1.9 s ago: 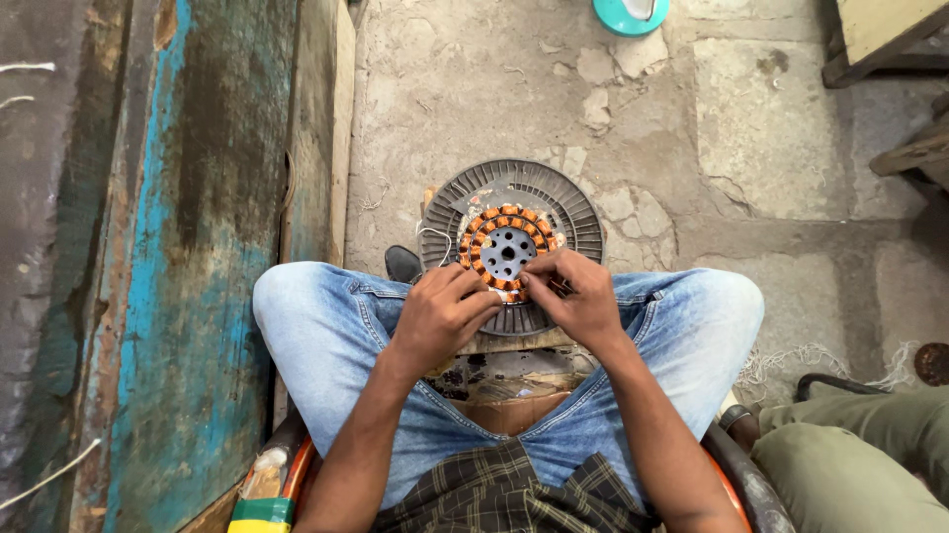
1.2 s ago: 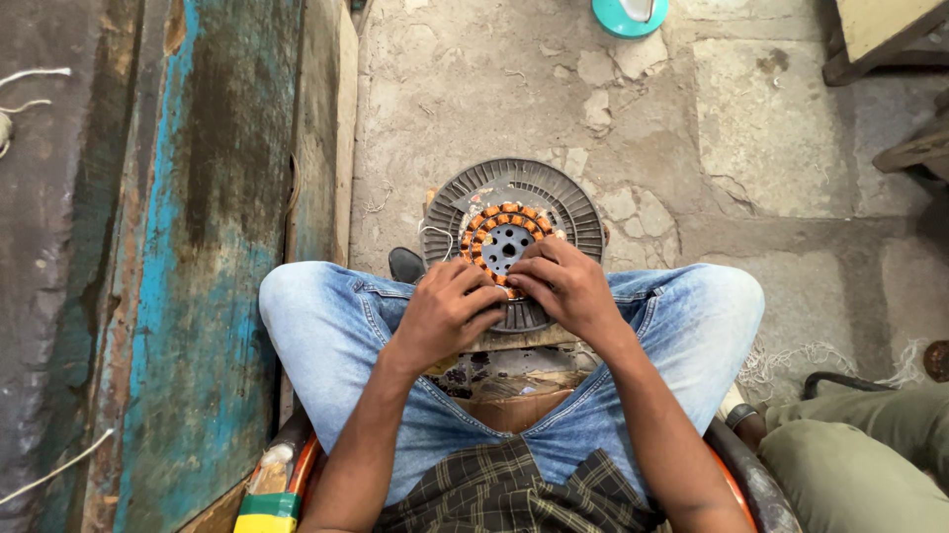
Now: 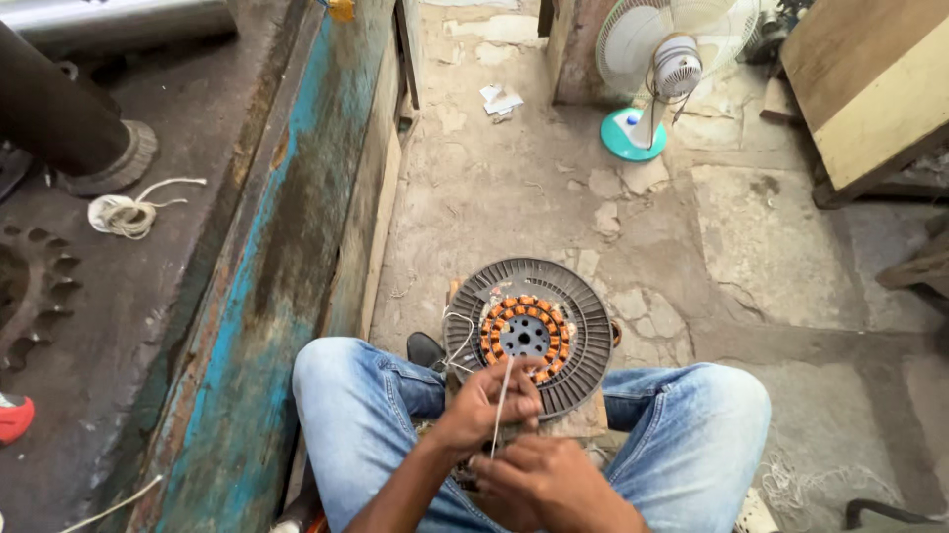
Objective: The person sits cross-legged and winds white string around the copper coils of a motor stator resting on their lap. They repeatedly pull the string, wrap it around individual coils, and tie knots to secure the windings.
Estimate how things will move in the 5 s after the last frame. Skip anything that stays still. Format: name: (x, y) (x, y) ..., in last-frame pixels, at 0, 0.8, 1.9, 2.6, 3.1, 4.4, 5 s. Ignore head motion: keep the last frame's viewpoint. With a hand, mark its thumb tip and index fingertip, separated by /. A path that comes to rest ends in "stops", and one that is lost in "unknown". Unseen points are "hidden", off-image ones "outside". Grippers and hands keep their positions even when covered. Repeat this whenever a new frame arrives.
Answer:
long white lacing string: (503, 397) (509, 366) (582, 386) (533, 385) (583, 374) (580, 374) (520, 393)
left hand: (532, 405)/(541, 373) (487, 373)/(500, 341) (519, 396)/(533, 397) (523, 394)/(525, 406) (526, 390)/(531, 399) (514, 387)/(519, 394) (504, 436)/(512, 432)
right hand: (488, 493)/(481, 474) (538, 403)/(529, 390) (857, 351)/(890, 345) (570, 382)/(582, 369) (742, 342)/(755, 346) (731, 351)/(728, 352) (545, 400)/(549, 392)

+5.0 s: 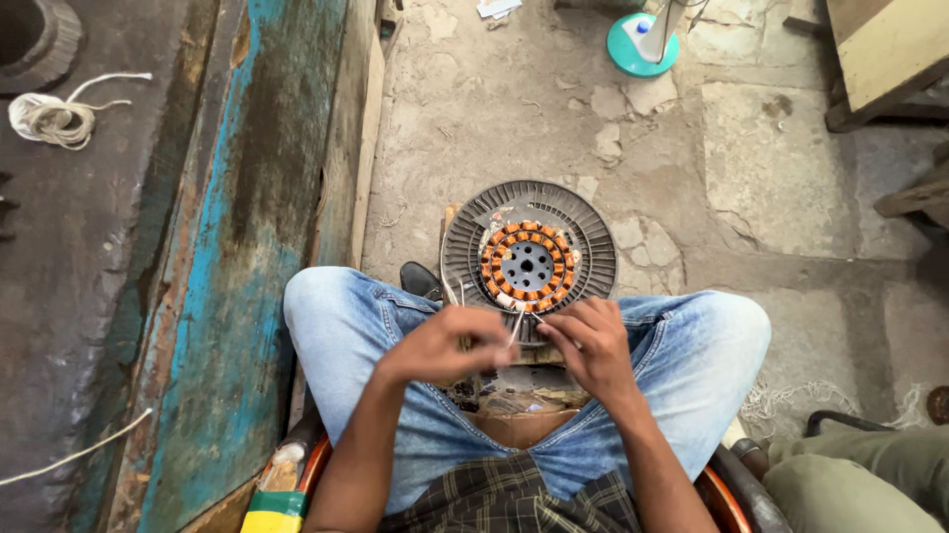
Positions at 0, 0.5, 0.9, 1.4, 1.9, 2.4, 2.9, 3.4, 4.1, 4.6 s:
long white lacing string: (519, 321) (580, 308) (519, 314) (580, 319) (526, 323) (530, 319) (530, 316) (612, 314) (573, 313) (554, 320)
left hand: (503, 362)/(511, 359) (501, 319)/(510, 325) (508, 345)/(515, 340) (503, 322)/(510, 326) (509, 317)/(516, 328) (513, 310)/(518, 304) (514, 312)/(521, 304) (499, 307)/(509, 315) (507, 318)/(516, 321) (508, 314)/(517, 318)
right hand: (543, 327)/(548, 320) (760, 272)/(766, 273) (532, 340)/(539, 331) (743, 281)/(750, 279) (528, 346)/(531, 336) (527, 338)/(530, 333) (523, 347)/(529, 350) (808, 291)/(794, 310) (602, 311)/(594, 316) (539, 331)/(557, 320)

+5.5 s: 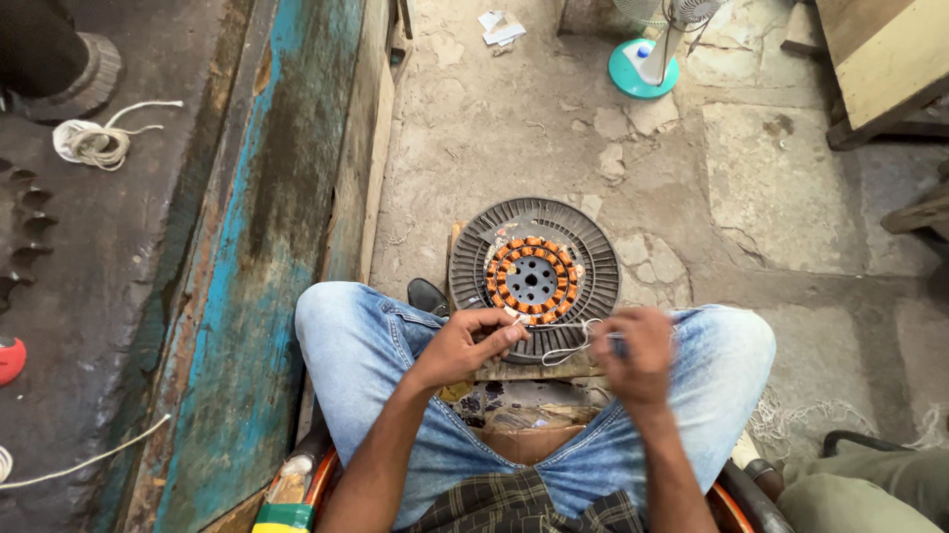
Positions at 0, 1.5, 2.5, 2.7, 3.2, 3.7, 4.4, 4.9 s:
long white lacing string: (571, 333) (538, 332) (579, 325) (578, 325) (588, 327) (581, 334) (588, 342) (551, 341)
left hand: (517, 333)/(524, 338) (525, 347)/(533, 345) (504, 311)/(517, 317) (506, 313)/(519, 319) (510, 315)/(519, 319) (517, 326)/(519, 312) (509, 322)/(511, 320) (506, 327)/(514, 326)
right hand: (603, 326)/(614, 327) (549, 347)/(554, 337) (538, 343)/(556, 332) (531, 339)/(545, 330) (522, 357)/(531, 353) (528, 354)/(529, 364) (749, 304)/(754, 308) (550, 349)/(555, 345)

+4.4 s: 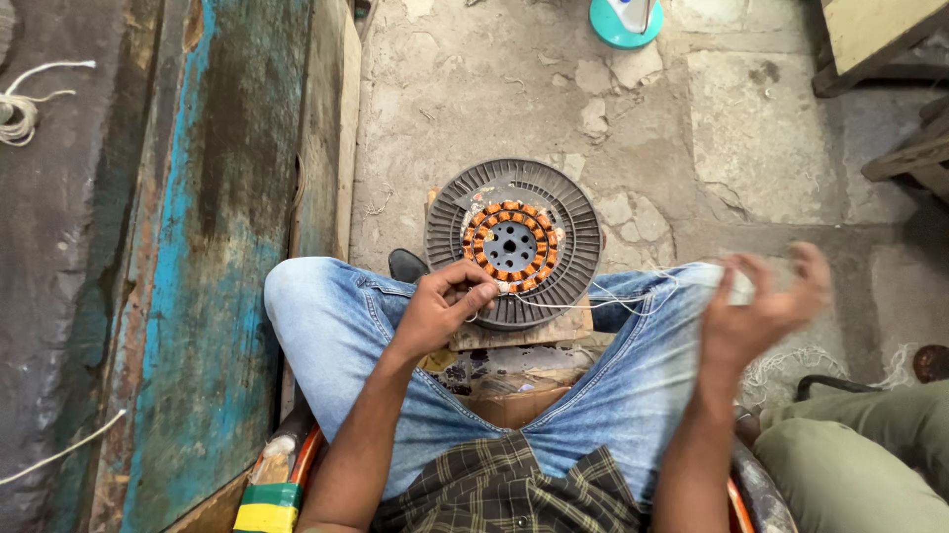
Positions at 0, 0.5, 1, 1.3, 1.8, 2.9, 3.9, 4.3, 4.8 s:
long white lacing string: (571, 306) (533, 308) (573, 289) (559, 293) (521, 322) (512, 316) (474, 360) (509, 328) (552, 281)
left hand: (490, 291)/(493, 289) (487, 296)/(496, 294) (473, 278)/(485, 277) (469, 297)/(484, 296) (479, 312)/(481, 289) unknown
right hand: (731, 261)/(735, 265) (533, 316)/(538, 312) (698, 270)/(738, 265) (490, 333)/(490, 305) (532, 315)/(533, 303) (663, 154)/(661, 160) (457, 358)/(471, 334) (516, 322)/(506, 306) (667, 238)/(656, 248)

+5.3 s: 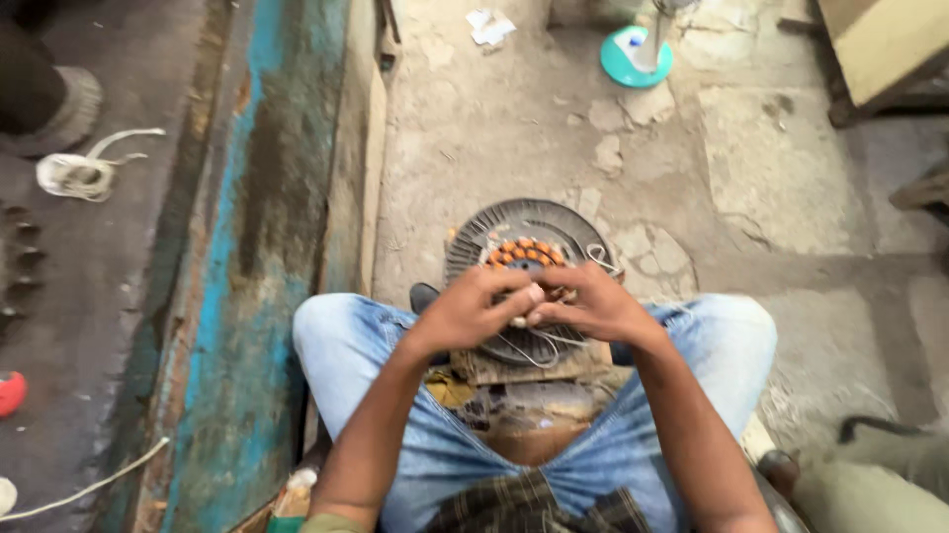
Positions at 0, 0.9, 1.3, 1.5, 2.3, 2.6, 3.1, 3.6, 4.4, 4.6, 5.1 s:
long white lacing string: (541, 335) (541, 336) (590, 272) (585, 276) (573, 295) (569, 299) (563, 303) (548, 296) (549, 297) (565, 308) (555, 329)
left hand: (535, 294)/(536, 304) (528, 305)/(531, 318) (519, 302)/(539, 322) (507, 276)/(528, 302) (520, 307)/(520, 294) (518, 335)/(519, 321) (515, 332)/(515, 310) (518, 338)/(515, 323) (525, 343)/(524, 318) stops
right hand: (535, 311)/(525, 277) (568, 312)/(561, 296) (714, 194)/(722, 190) (598, 285)/(606, 274) (543, 337)/(540, 329) (537, 341)/(536, 333) (535, 355)/(536, 348) (535, 301)/(539, 298) (534, 297)/(545, 287) (543, 333)/(563, 324) (552, 499)/(539, 473)

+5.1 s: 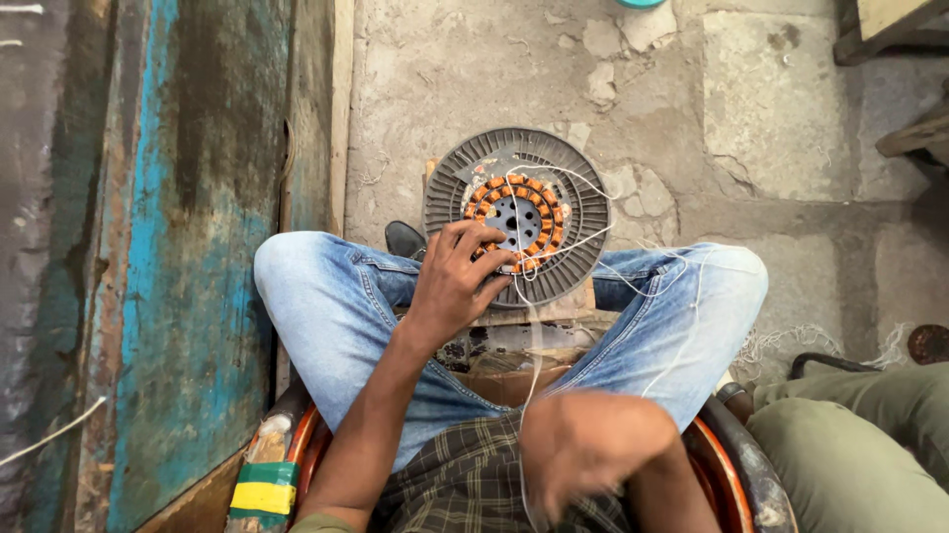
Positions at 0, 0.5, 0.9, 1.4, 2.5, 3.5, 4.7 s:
long white lacing string: (541, 274) (546, 260) (543, 266) (542, 277) (505, 286) (491, 278) (496, 331)
left hand: (508, 283)/(508, 261) (506, 283)/(506, 259) (507, 281)/(505, 257) (508, 283)/(505, 261) (503, 276)/(513, 256) (514, 271)/(508, 255) (515, 304)/(514, 258)
right hand: (532, 440)/(519, 416) (521, 336)/(521, 327) (518, 305)/(536, 293) (537, 514)/(533, 507) (502, 285)/(506, 272) unknown

